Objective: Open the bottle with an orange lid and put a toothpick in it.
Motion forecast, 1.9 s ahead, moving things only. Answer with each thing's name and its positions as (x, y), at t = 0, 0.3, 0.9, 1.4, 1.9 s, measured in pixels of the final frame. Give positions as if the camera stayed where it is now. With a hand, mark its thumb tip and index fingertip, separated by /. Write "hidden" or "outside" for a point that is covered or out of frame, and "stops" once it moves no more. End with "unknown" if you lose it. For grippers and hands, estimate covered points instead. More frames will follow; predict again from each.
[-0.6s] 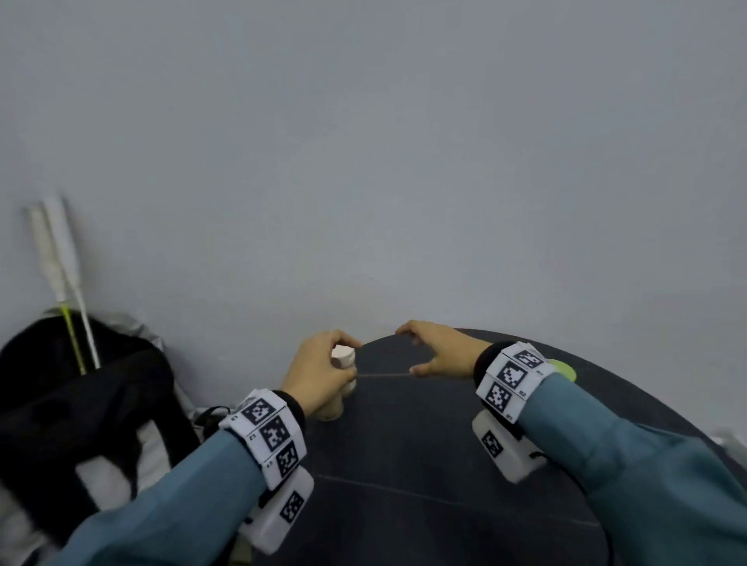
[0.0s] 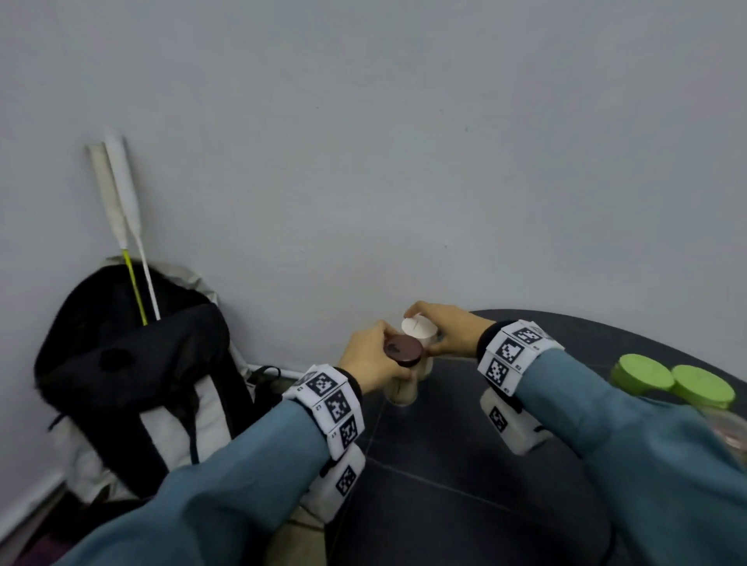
toothpick bottle with white lid: (421, 343) (468, 339) (583, 381) (590, 369) (590, 369)
toothpick bottle with brown lid: (402, 371) (425, 373) (547, 405) (592, 425) (607, 428)
left hand: (414, 375)/(399, 339) (441, 378)/(429, 338) (560, 415)/(553, 369) (609, 434)/(581, 375) (684, 423)/(612, 328)
right hand: (417, 351)/(409, 317) (473, 340)/(456, 294) (590, 383)/(562, 343) (630, 379)/(604, 319) (737, 499)/(677, 353)

